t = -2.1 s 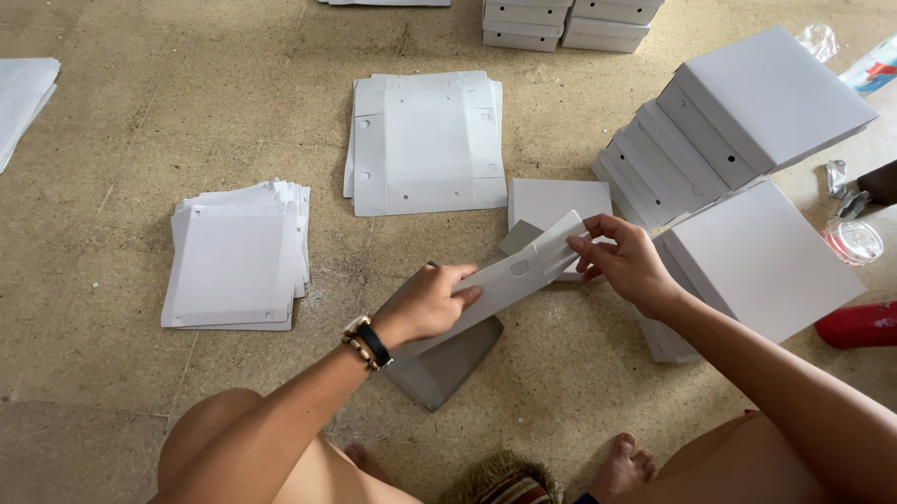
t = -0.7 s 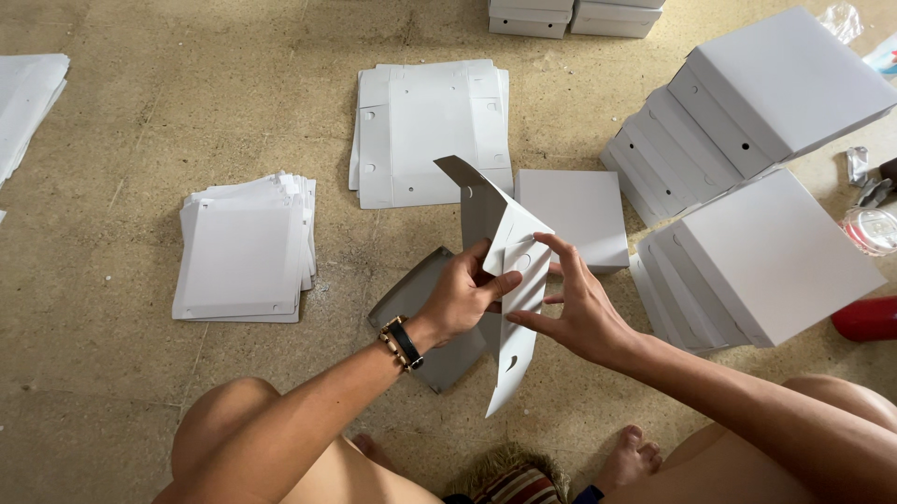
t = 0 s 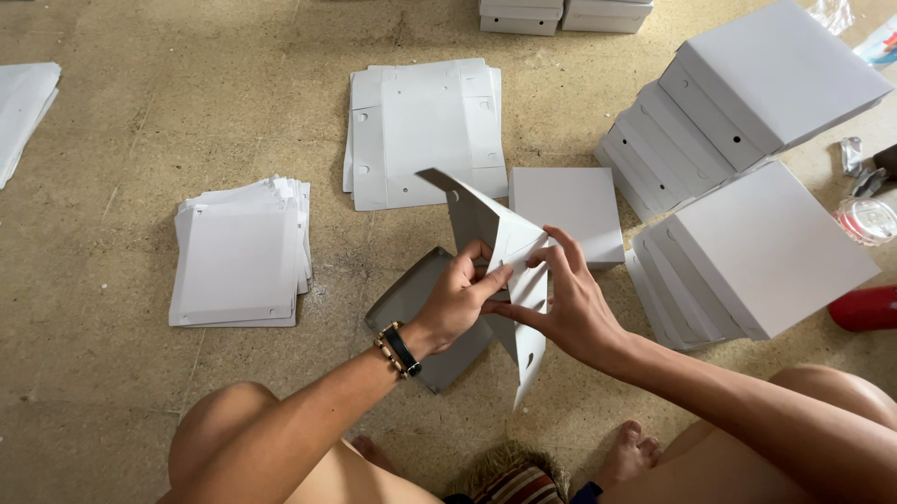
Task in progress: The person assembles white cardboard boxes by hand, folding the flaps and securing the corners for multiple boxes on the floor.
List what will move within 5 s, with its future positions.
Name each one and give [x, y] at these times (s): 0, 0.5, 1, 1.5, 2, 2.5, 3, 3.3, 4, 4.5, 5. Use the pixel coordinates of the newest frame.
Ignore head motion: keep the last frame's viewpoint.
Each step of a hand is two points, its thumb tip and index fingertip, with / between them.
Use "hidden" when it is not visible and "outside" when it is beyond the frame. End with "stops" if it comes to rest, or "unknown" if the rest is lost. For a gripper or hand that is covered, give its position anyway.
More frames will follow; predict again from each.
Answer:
white cardboard box blank with grey inside: [499, 269] [499, 272] [471, 287] [470, 280] [471, 279] [461, 282] [459, 280] [457, 277] [459, 263] [459, 265] [485, 271]
left hand: [510, 258]/[506, 264] [507, 264]/[491, 246] [520, 275]/[507, 261] [516, 277]/[502, 264] [519, 275]/[505, 266] [517, 270]/[505, 257] [514, 272]/[503, 256] [518, 273]/[509, 257] [514, 265]/[500, 244] [512, 277]/[507, 257] [503, 260]/[488, 241]
right hand: [497, 306]/[534, 265] [534, 266]/[530, 262] [527, 262]/[527, 267] [526, 264]/[520, 267] [525, 266]/[521, 268] [527, 257]/[524, 266] [527, 258]/[524, 265] [526, 262]/[522, 266] [514, 272]/[522, 244] [524, 270]/[517, 263] [532, 300]/[500, 259]

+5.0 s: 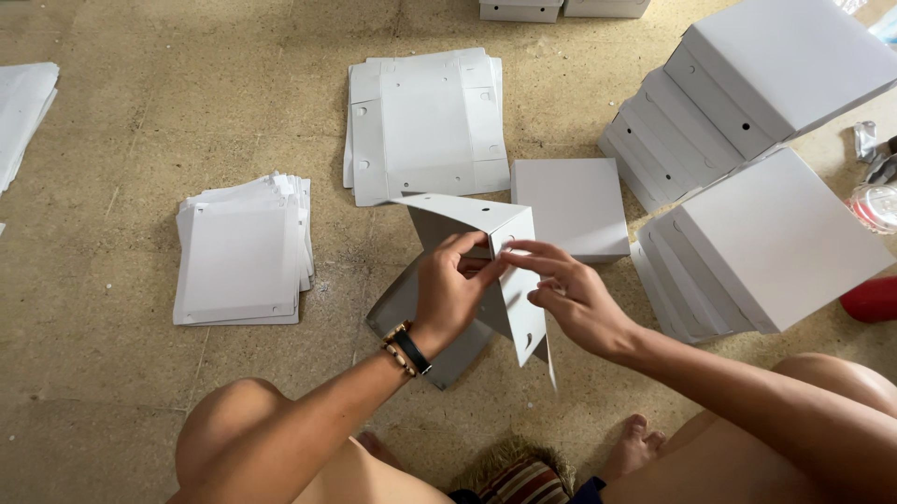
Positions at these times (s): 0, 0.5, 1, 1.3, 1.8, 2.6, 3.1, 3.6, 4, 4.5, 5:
white cardboard box blank with grey inside: [484, 266] [478, 269] [469, 236] [456, 248] [437, 238] [469, 260] [459, 256] [462, 262] [460, 269] [458, 263] [461, 261]
left hand: [502, 255]/[487, 236] [467, 219]/[463, 197] [419, 183]/[407, 163] [380, 178]/[358, 185] [353, 178]/[338, 196] [444, 203]/[425, 217] [510, 277]/[507, 254] [505, 292]/[511, 286] [489, 291]/[488, 282] [497, 281]/[491, 275] [495, 277]/[489, 272]
right hand: [532, 296]/[500, 254] [522, 280]/[549, 227] [513, 275]/[537, 223] [519, 316]/[541, 233] [545, 298]/[509, 296] [522, 298]/[538, 273] [507, 300]/[521, 256] [508, 273]/[525, 274] [520, 290]/[520, 276] stops

